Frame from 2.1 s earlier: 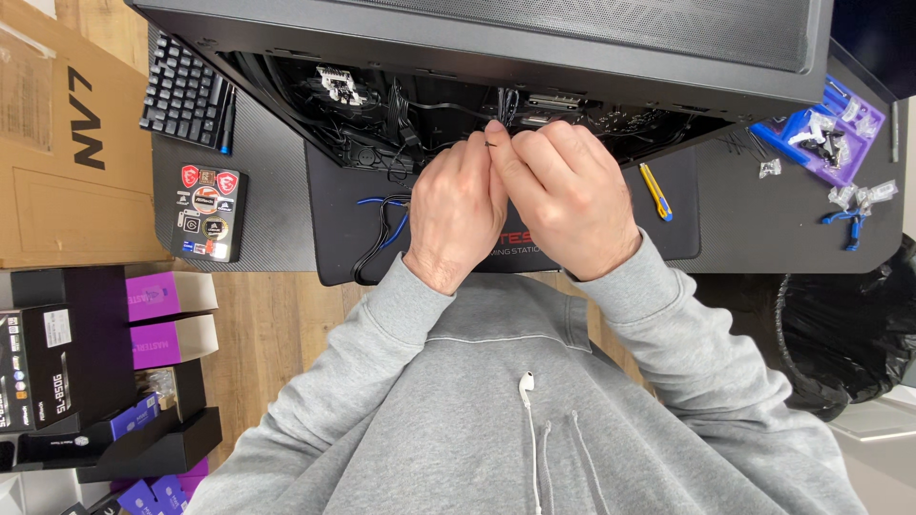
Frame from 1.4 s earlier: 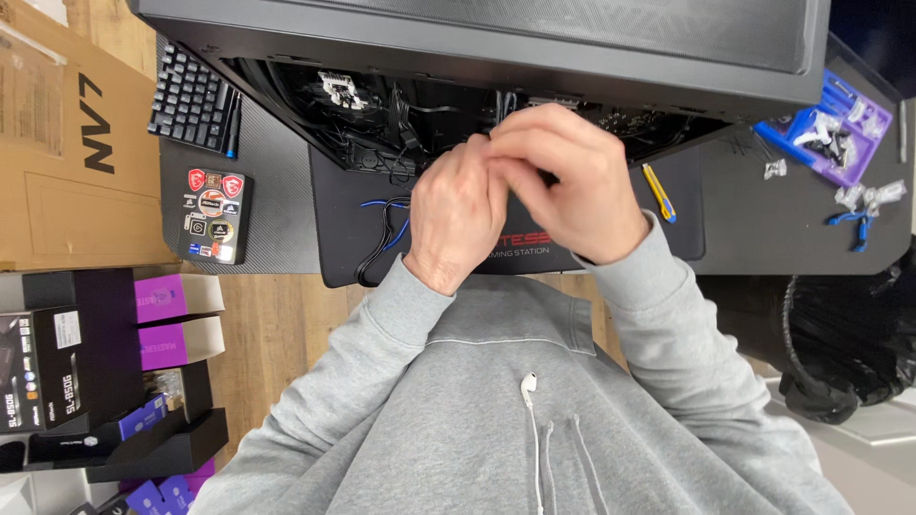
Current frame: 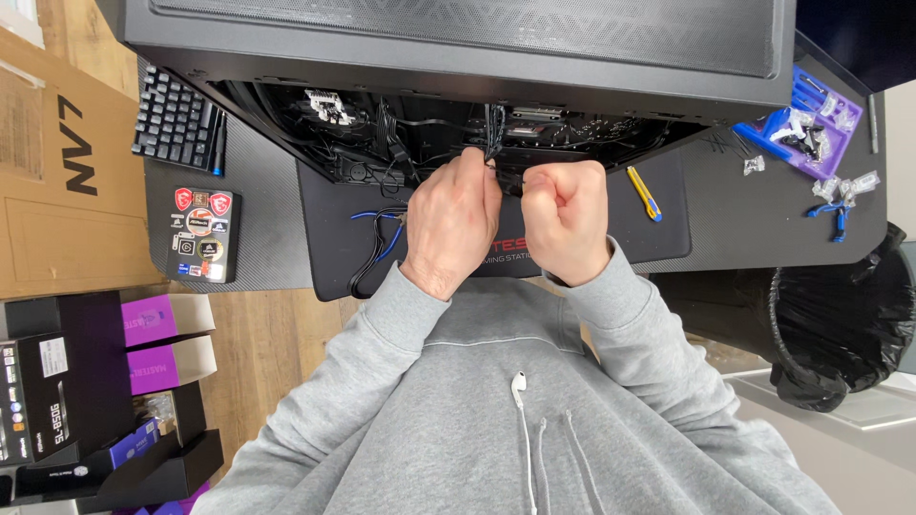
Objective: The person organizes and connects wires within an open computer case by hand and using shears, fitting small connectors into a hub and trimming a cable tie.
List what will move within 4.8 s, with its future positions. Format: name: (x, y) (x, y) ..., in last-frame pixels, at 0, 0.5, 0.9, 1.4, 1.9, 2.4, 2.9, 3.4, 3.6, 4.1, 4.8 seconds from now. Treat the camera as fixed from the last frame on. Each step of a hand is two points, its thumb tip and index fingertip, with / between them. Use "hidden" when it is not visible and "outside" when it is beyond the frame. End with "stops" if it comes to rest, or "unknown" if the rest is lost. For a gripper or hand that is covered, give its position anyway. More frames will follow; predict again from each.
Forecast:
black zip tie: (507, 173) (510, 166) (494, 172) (508, 196) (512, 200) (521, 183) (504, 168) (502, 169) (503, 173) (507, 190) (516, 195)
bundle of thin black wires: (494, 133) (499, 134) (498, 136) (499, 134) (498, 133) (491, 136) (496, 135) (491, 149) (489, 151) (487, 146) (477, 140)
left hand: (488, 167)/(483, 183) (493, 173)/(486, 186) (495, 182)/(483, 187) (495, 158)/(507, 163) (498, 154)/(506, 164) (492, 162)/(504, 165) (503, 156)/(505, 164) (487, 153)/(500, 180) (491, 198)/(495, 195) (493, 183)/(487, 184) (457, 208)/(440, 162)
right hand: (536, 178)/(555, 222) (529, 160)/(563, 204) (489, 189)/(526, 233) (512, 214)/(555, 262) (523, 210)/(555, 275) (559, 193)/(566, 222) (503, 175)/(494, 201) (514, 178)/(523, 216) (521, 167)/(516, 213) (509, 184)/(492, 158) (470, 154)/(474, 149)

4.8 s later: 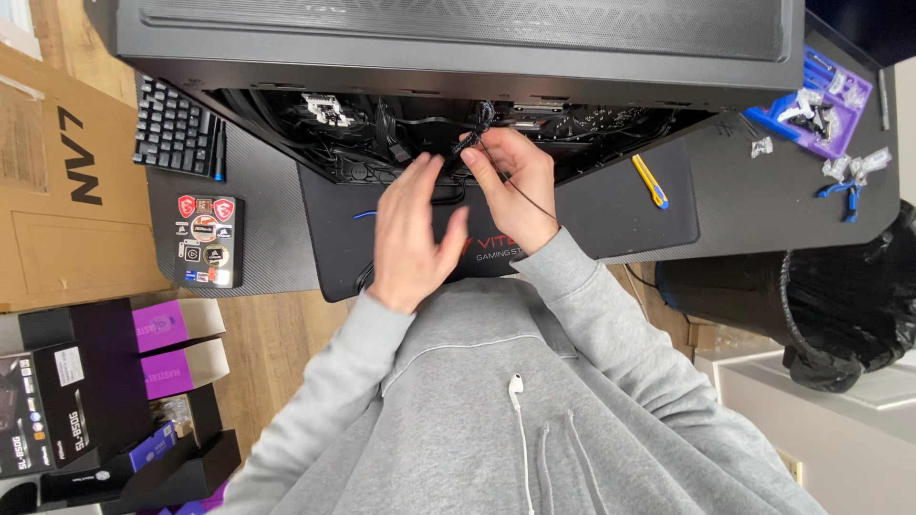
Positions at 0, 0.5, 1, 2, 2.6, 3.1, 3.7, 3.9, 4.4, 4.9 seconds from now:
black zip tie: (517, 187) (516, 184) (500, 189) (478, 165) (486, 159) (494, 176) (516, 185) (511, 186) (507, 173) (525, 186)
bundle of thin black wires: (475, 133) (472, 133) (464, 137) (446, 133) (455, 134) (460, 136) (463, 146) (460, 141) (465, 133) (473, 139)
left hand: (458, 204)/(438, 158) (407, 195)/(393, 181) (425, 169)/(412, 169) (412, 164)/(383, 161) (402, 173)/(378, 162) (408, 162)/(386, 166) (377, 164)/(372, 158) (381, 154)/(378, 145) (369, 155)/(367, 150) (366, 155)/(362, 152)
right hand: (469, 148)/(472, 143) (460, 151)/(464, 142) (439, 151)/(439, 150) (407, 154)/(405, 148) (413, 147)/(415, 149) (403, 170)/(402, 168) (420, 157)/(428, 145) (410, 157)/(409, 151) (409, 148)/(408, 152) (411, 155)/(413, 160)

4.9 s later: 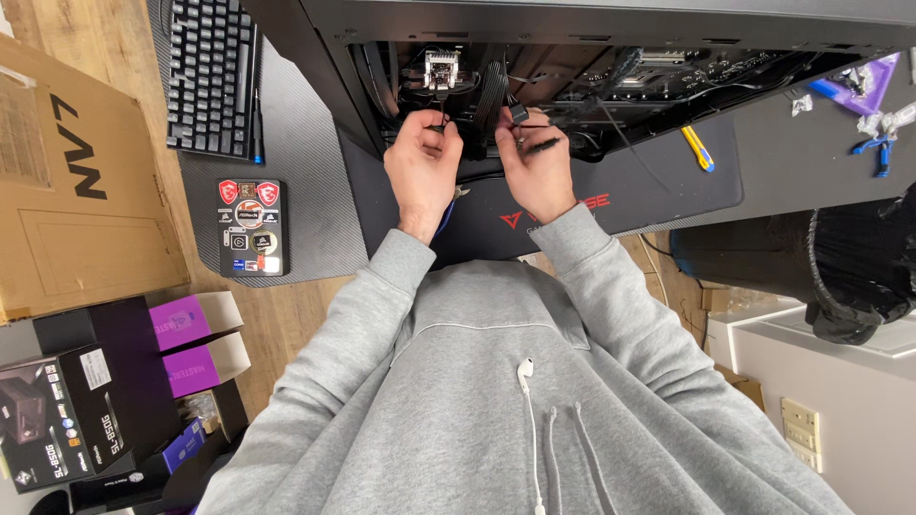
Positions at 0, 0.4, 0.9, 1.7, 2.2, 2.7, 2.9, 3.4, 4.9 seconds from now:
black zip tie: (631, 150) (644, 147) (623, 137) (625, 162) (608, 142) (601, 131) (599, 131) (592, 133) (592, 133)
bundle of thin black wires: (575, 103) (583, 113) (579, 103) (575, 108) (568, 93) (556, 85) stops
left hand: (451, 126)/(445, 123) (442, 122)/(434, 132) (463, 130)/(469, 107) (463, 133)/(470, 129) (459, 136)/(467, 120) (465, 135)/(476, 112) (463, 131)/(476, 115) (471, 139)/(471, 110) (489, 146)/(483, 112)
right hand: (504, 123)/(503, 128) (510, 126)/(511, 121) (489, 129)/(510, 147) (513, 126)/(508, 122) (509, 138)/(524, 96) (520, 116)/(507, 95) (518, 114)/(496, 114) (512, 111)/(507, 135) (511, 118)/(504, 141)

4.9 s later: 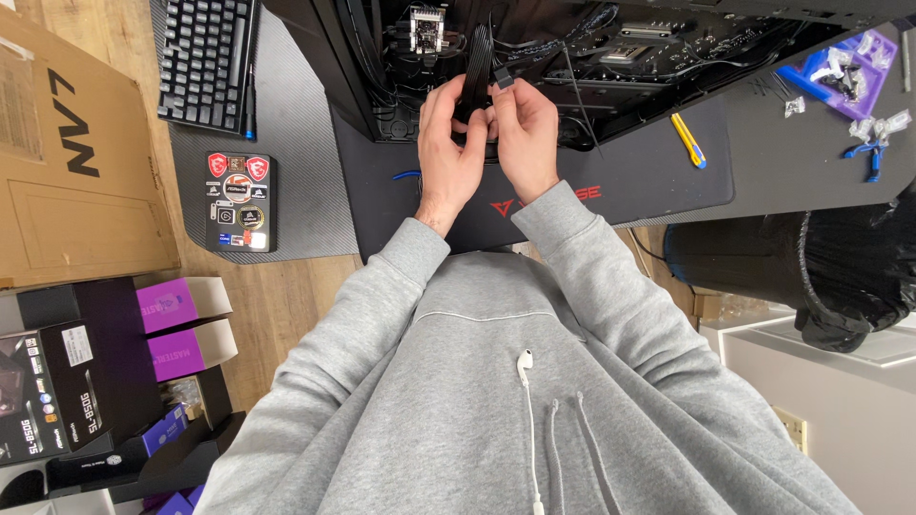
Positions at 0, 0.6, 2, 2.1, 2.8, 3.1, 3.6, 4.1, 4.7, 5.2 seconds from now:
left hand: (476, 115)/(471, 80) (468, 104)/(468, 79) (488, 104)/(478, 87) (495, 106)/(478, 86) (491, 99)/(485, 101) (492, 100)/(482, 92) (483, 97)/(487, 112) (510, 106)/(510, 112) (525, 114)/(526, 120) (478, 95)/(485, 92)
right hand: (498, 87)/(491, 110) (494, 78)/(493, 104) (490, 100)/(486, 95) (491, 102)/(487, 100) (506, 122)/(497, 109) (565, 202)/(544, 208) (747, 177)/(753, 166) (758, 72)/(757, 61) (813, 24)/(811, 24) (833, 173)/(801, 186)

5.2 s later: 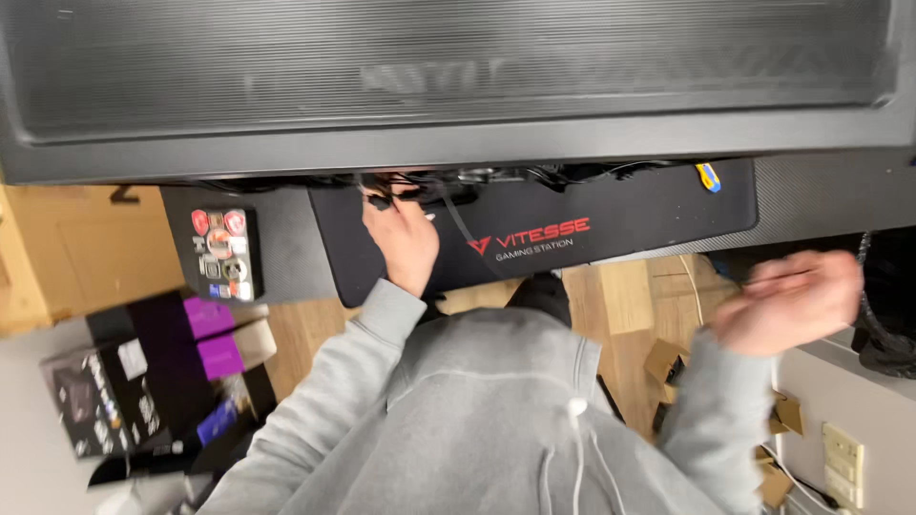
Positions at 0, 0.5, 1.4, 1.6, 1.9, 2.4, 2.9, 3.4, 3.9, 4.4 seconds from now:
flat black cable with connector: hidden (405, 149) (402, 146) (399, 147) (395, 151) (391, 155) (385, 160) stops
black zip tie: hidden (485, 246) (489, 233) (487, 214) (459, 192) (456, 193) (450, 193) (441, 193) (437, 195) (432, 194)
left hand: (394, 186)/(404, 178) (416, 175)/(397, 153) (416, 181)/(402, 161) (412, 181)/(402, 163) (410, 182)/(399, 165) (407, 187)/(407, 178) (407, 202)/(377, 163) (357, 185)/(368, 169) (370, 180)/(367, 163) (373, 168)/(370, 157)
right hand: (820, 262)/(782, 272) (518, 233)/(518, 228) (552, 257)/(552, 251) (548, 237)/(546, 233) (520, 199)/(514, 195) (508, 195)/(505, 191) (501, 193)/(499, 192) (500, 190)/(496, 188) (488, 187)/(487, 185) (486, 178)/(489, 177)

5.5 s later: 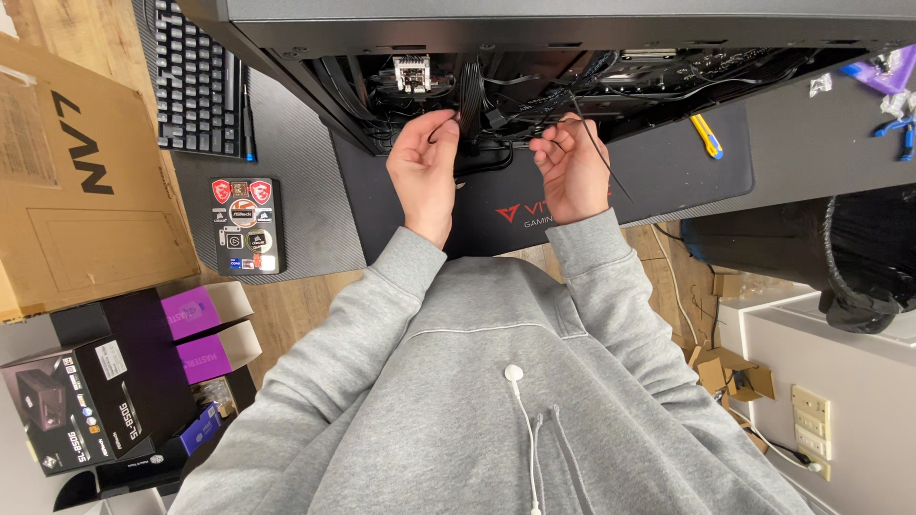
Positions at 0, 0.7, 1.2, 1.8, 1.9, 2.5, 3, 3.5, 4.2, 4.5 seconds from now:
black zip tie: (510, 136) (507, 128) (506, 125) (499, 128) (499, 129) (490, 128) (486, 127) (460, 122) stops
left hand: (452, 121)/(447, 111) (440, 100)/(449, 113) (438, 100)/(449, 104) (455, 113)/(450, 110) (457, 114)/(450, 111) (447, 126)/(443, 125) (456, 144)/(453, 141) (469, 160)/(466, 156) (468, 166)/(465, 161) (470, 176)/(465, 172)
right hand: (562, 122)/(562, 125) (562, 124)/(561, 131) (561, 125)/(555, 129) (554, 127)/(551, 132) (554, 127)/(550, 133) (553, 149)/(547, 148) (539, 152)/(534, 150) (493, 166)/(486, 166) (483, 157)/(474, 182) (478, 152)/(478, 189)

